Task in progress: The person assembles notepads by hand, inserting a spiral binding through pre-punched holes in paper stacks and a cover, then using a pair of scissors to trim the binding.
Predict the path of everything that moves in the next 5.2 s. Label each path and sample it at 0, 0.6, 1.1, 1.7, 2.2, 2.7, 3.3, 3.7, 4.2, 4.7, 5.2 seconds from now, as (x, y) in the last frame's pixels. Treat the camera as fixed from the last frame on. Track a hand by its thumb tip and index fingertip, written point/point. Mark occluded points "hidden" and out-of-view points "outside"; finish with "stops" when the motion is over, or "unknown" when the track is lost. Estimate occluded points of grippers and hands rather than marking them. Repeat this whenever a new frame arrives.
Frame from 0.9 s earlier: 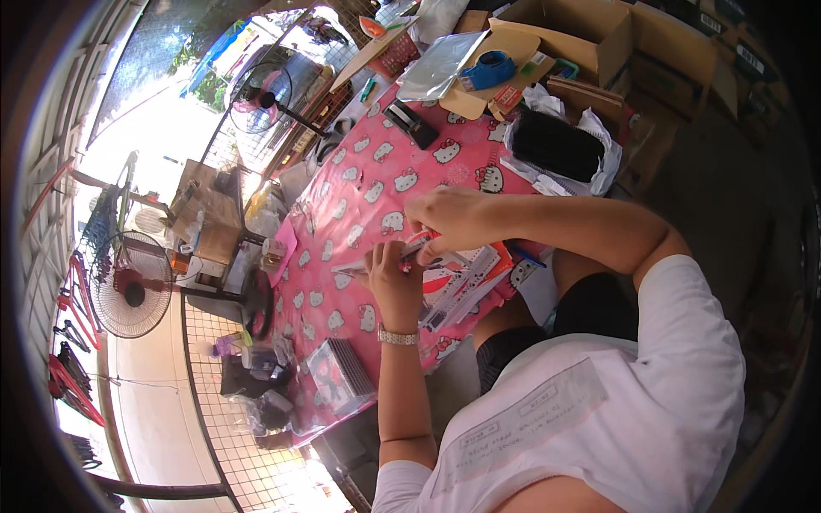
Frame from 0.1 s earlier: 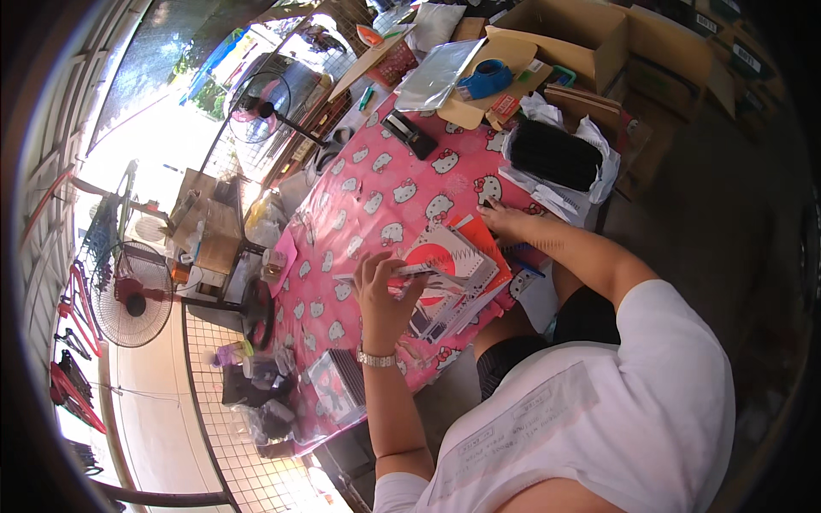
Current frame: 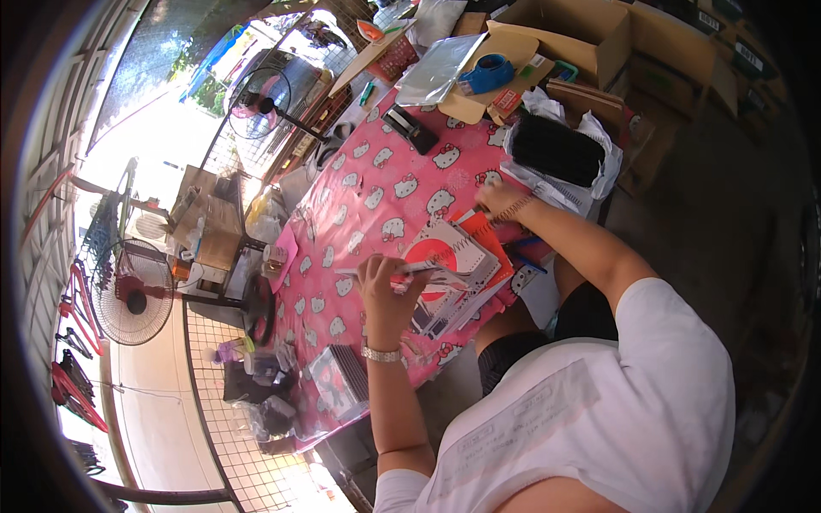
notepad with black figure and red sun cover: (410, 272) (414, 277) (414, 277) (428, 279) (436, 275) (436, 268) (433, 266) (434, 244) (399, 247) (399, 236) (408, 239)
black spiral coil: (477, 233) (474, 261) (473, 265) (455, 247) (463, 239) (456, 239) (439, 251) (416, 217) (386, 221) (389, 219) (399, 219)
dark green rubbing pad: (482, 208) (443, 230) (430, 245) (414, 243) (410, 232) (409, 240) (391, 247) (441, 227) (489, 208) stops
blue-handled cutters: (525, 251) (525, 251) (525, 251) (525, 251) (525, 251) (525, 251) (525, 251) (525, 251) (522, 227) (386, 298) (388, 301)
left hand: (424, 276)/(404, 264) (431, 274)/(413, 268) (430, 278)/(410, 264) (397, 276)/(381, 264) (391, 275)/(378, 264) (392, 273)/(385, 267) (393, 273)/(380, 263) (381, 262)/(375, 261) (365, 270)/(365, 266) stops
right hand: (483, 222)/(473, 203) (443, 215)/(417, 230) (443, 262)/(421, 254) (404, 242)/(383, 248) (406, 224)/(384, 234) (410, 250)/(396, 252) (379, 237)/(368, 244) (470, 198)/(470, 178) (521, 238)/(519, 209) (407, 307)/(386, 272) (408, 308)/(389, 274)

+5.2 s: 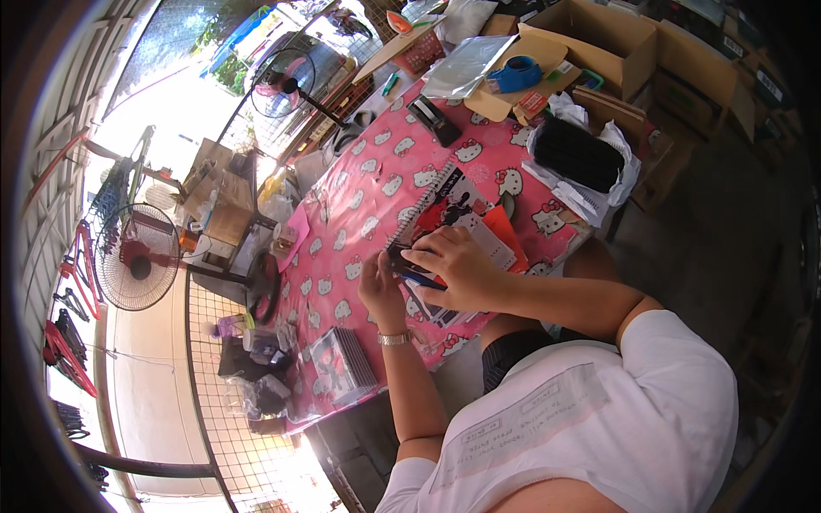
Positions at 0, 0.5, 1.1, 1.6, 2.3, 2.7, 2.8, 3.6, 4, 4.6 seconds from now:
notepad with black figure and red sun cover: (440, 214) (441, 207) (386, 243) (417, 297) stops
black spiral coil: (421, 205) (413, 204) (335, 255) hidden hidden hidden hidden hidden hidden hidden
blue-handled cutters: (413, 274) (414, 271) (479, 226) (564, 233) (564, 233) (564, 233) (564, 233) (564, 233) (564, 233) hidden
notepad with red circle on white cover: (485, 246) (485, 246) (485, 246) (485, 246) (459, 249) (459, 253) (457, 254) (455, 248) (459, 257) (448, 241)
black spiral coil: hidden hidden hidden hidden hidden (487, 258) (484, 263) (494, 259) (491, 223) hidden
left hand: (386, 255)/(384, 249) (386, 261)/(382, 251) (349, 304)/(347, 298) (390, 308)/(381, 301) (472, 277)/(475, 268) (461, 274)/(464, 258) (460, 272)/(462, 256) (463, 270)/(466, 259) (426, 252)/(430, 235) (433, 240)/(430, 231)
right hand: (423, 291)/(408, 255) (420, 287)/(405, 253) (467, 243)/(463, 218) (555, 162)/(556, 158) (547, 129)/(543, 125) (500, 265)/(497, 253) (501, 274)/(496, 258) (494, 245)/(490, 243) (494, 212)/(481, 215) (470, 213)/(453, 207)

